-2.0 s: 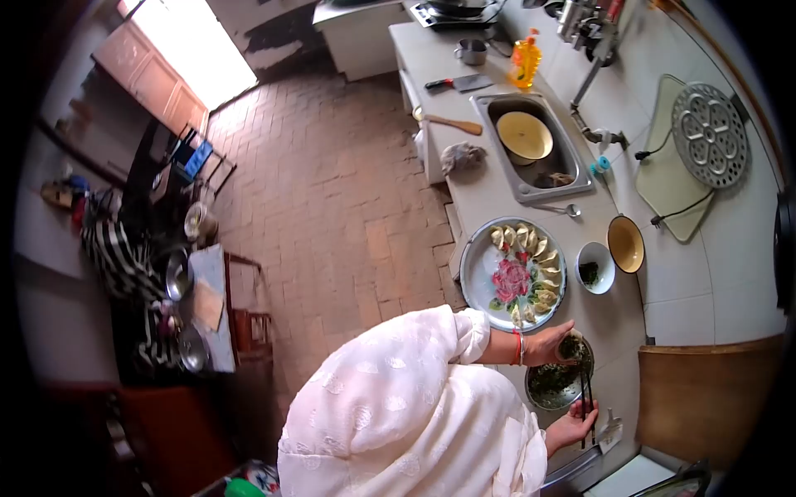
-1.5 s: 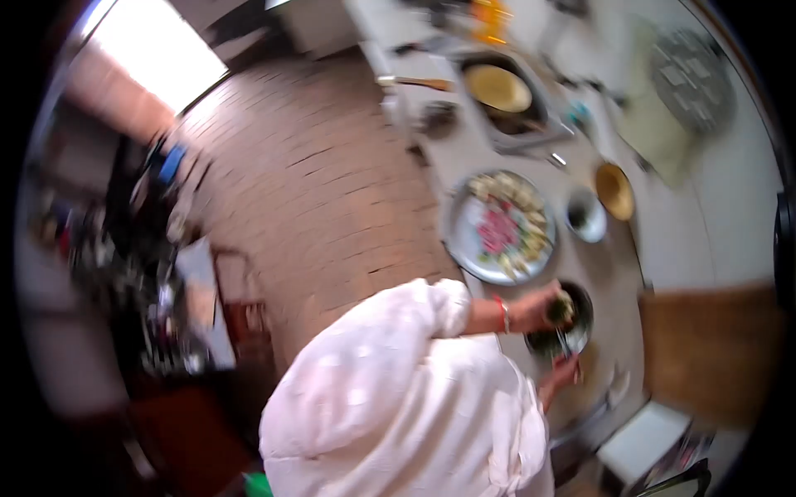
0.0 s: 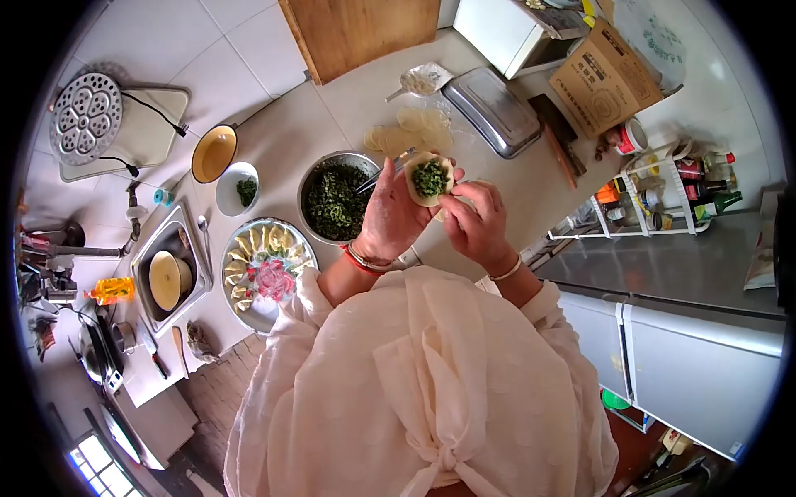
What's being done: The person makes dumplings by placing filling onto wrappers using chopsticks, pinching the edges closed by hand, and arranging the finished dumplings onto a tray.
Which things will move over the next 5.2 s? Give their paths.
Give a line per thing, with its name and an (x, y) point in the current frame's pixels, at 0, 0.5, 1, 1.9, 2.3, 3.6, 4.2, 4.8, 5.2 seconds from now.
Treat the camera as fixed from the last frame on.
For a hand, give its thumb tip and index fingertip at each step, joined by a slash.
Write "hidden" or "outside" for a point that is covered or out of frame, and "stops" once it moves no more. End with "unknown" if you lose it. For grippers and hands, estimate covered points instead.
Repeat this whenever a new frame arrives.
dumpling wrapper with green filling: (429, 179) (442, 177) (457, 180) (431, 180) (422, 183) (431, 173) (432, 183) (436, 182) (441, 181)
left hand: (386, 155)/(442, 155) (401, 153)/(454, 155) (419, 153)/(471, 161) (446, 194)/(444, 165) (432, 189)/(436, 173) (407, 167)/(432, 162) (408, 176)/(430, 165) (413, 174)/(438, 163) (418, 179)/(436, 161)
right hand: (450, 208)/(444, 196) (461, 202)/(460, 196) (459, 211)/(464, 201) (447, 185)/(452, 181) (438, 181)/(441, 177) (454, 185)/(449, 171) (464, 180)/(464, 174) (450, 193)/(451, 187) (459, 190)/(461, 175)

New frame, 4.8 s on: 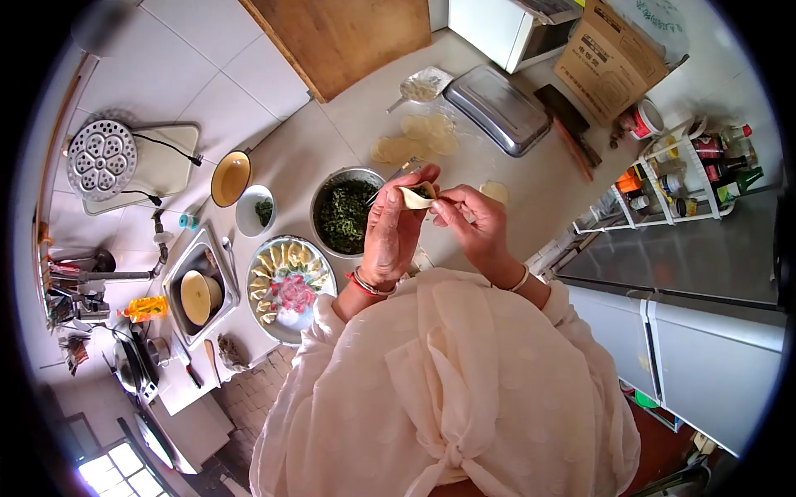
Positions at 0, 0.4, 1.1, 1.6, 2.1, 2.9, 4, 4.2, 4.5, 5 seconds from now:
left hand: (392, 191)/(417, 177) (399, 195)/(419, 174) (398, 194)/(419, 175) (400, 195)/(420, 178) (408, 200)/(423, 181) (401, 207)/(426, 173) (427, 210)/(447, 193) (429, 224)/(452, 209) (414, 227)/(433, 219) (382, 203)/(419, 180)
right hand: (435, 205)/(437, 198) (443, 201)/(444, 185) (432, 200)/(433, 189) (439, 203)/(438, 191) (427, 205)/(429, 186) (439, 192)/(436, 192) (437, 204)/(428, 183) (434, 217)/(420, 207) (422, 220)/(409, 217) (444, 170)/(406, 172)

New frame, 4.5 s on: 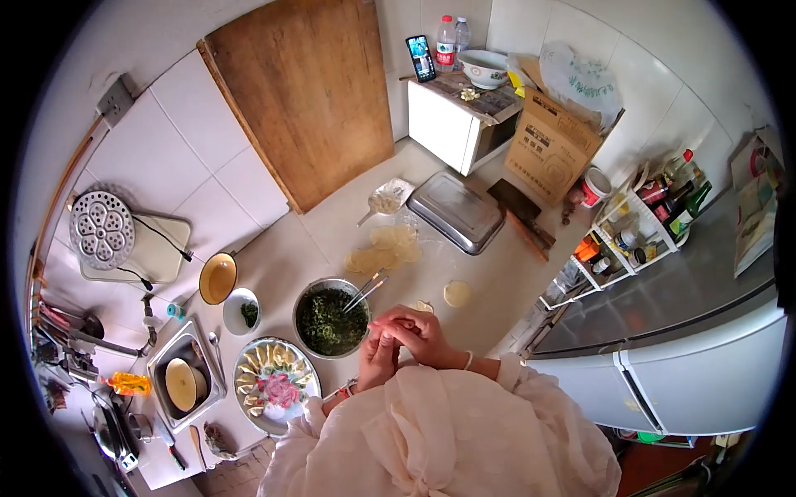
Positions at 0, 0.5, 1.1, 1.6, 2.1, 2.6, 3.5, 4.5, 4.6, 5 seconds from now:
dumpling wrapper with green filling: hidden (383, 308) (371, 315) (367, 322) (380, 330) (380, 332) hidden (369, 338) (368, 340) (371, 344)
left hand: (384, 330)/(399, 322) (356, 312)/(384, 292) (368, 324)/(361, 284) (378, 331)/(340, 287) (393, 338)/(368, 294) (394, 343)/(367, 291) (399, 341)/(382, 296) (373, 354)/(351, 301) (373, 356)/(347, 302) (377, 357)/(355, 302)
right hand: (389, 324)/(378, 322) (404, 282)/(374, 285) (388, 304)/(390, 306) (389, 313)/(375, 293) (386, 317)/(379, 321) (387, 330)/(377, 317) (384, 330)/(380, 326) (379, 337)/(387, 338) (377, 334)/(386, 337) (373, 334)/(387, 334)

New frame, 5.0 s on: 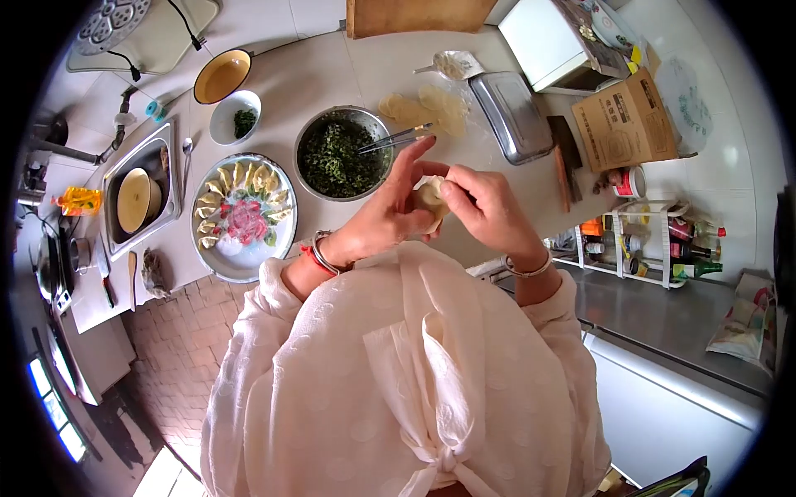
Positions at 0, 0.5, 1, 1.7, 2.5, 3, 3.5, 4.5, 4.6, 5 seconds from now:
dumpling wrapper with green filling: (430, 196) (430, 194) (427, 196) (345, 193) (278, 237) (278, 226) stops
left hand: (433, 216)/(433, 137) (432, 204)/(431, 139) (428, 206)/(427, 140) (346, 197)/(348, 178) (280, 238)/(277, 230) (280, 232)/(282, 225) (281, 239)/(275, 221) (292, 227)/(272, 205) (286, 222)/(269, 202) (277, 201)/(265, 183)
right hand: (445, 185)/(457, 193) (451, 175)/(458, 187) (445, 183)/(456, 190) (357, 189)/(365, 192) (340, 216)/(338, 221) (378, 233)/(378, 236) (446, 196)/(445, 196) (445, 189)/(445, 183) (447, 187)/(446, 182) (440, 182)/(439, 179)

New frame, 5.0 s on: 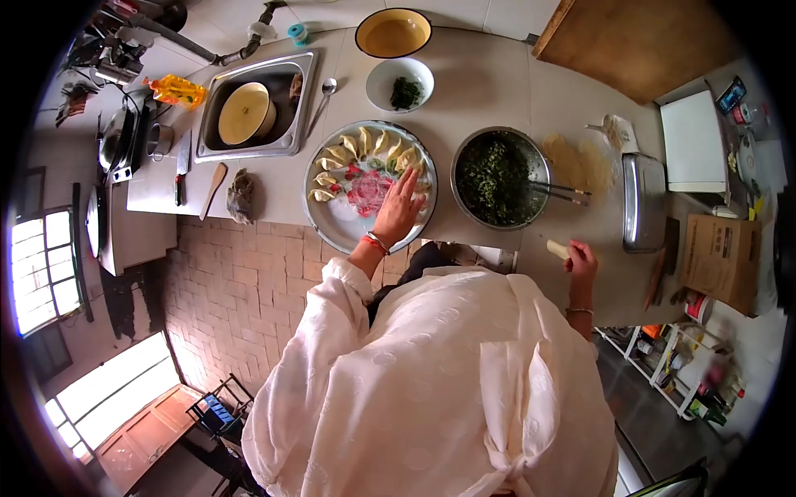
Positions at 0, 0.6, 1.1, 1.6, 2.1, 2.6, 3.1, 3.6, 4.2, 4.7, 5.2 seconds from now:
pair of dark chopsticks: (557, 191) (557, 191) (557, 191) (557, 191) (557, 191) (557, 191) (557, 191) (557, 191) (551, 185) (560, 200) (550, 206)
round dumpling wrapper: (558, 250) (568, 240) (566, 238) (564, 242) (577, 248) (583, 265) (611, 282) (536, 279) (480, 254) (480, 230) (487, 230)
left hand: (422, 197)/(414, 170) (396, 158)/(379, 138) (379, 146)/(353, 133) (363, 147)/(337, 141) (380, 155)/(373, 137) (581, 227)/(597, 246) (614, 278)/(618, 252) (528, 269)/(537, 264) (479, 246)/(487, 242) (480, 222)/(489, 222) (482, 217)/(497, 220)
right hand: (571, 247)/(570, 243) (585, 239)/(583, 236) (583, 236)/(581, 233) (580, 240)/(578, 238) (591, 248)/(590, 242) (588, 261)/(588, 251) (612, 280)/(619, 263) (557, 278)/(554, 268) (546, 179)/(541, 176) (564, 192)/(556, 188) (561, 201)/(553, 199)

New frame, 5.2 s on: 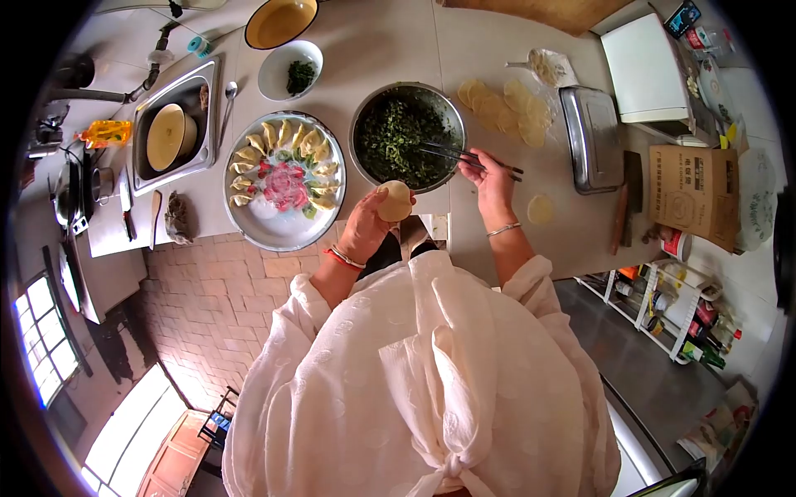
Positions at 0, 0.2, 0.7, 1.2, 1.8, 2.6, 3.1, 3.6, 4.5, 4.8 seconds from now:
pair of dark chopsticks: (473, 159) (473, 158) (494, 156) (444, 210) (485, 176) (480, 175) (459, 186) (459, 185) (467, 179) (482, 176)
round dumpling wrapper: (393, 200) (389, 195) (395, 151) (395, 149) (388, 150) (380, 147) (384, 146) (388, 143) (397, 145) (402, 145)
left hand: (384, 188)/(405, 188) (377, 181)/(400, 180) (362, 137)/(400, 132) (361, 136)/(402, 128) (353, 139)/(390, 128) (348, 136)/(378, 125) (351, 133)/(386, 124) (355, 131)/(391, 123) (361, 132)/(401, 123) (361, 130)/(406, 123)
right hand: (482, 151)/(473, 150) (487, 153)/(477, 150) (511, 156)/(499, 147) (446, 213)/(434, 204) (507, 176)/(495, 166) (484, 175)/(475, 164) (469, 187)/(458, 177) (453, 185)/(445, 174) (484, 180)/(470, 171) (502, 171)/(488, 162)

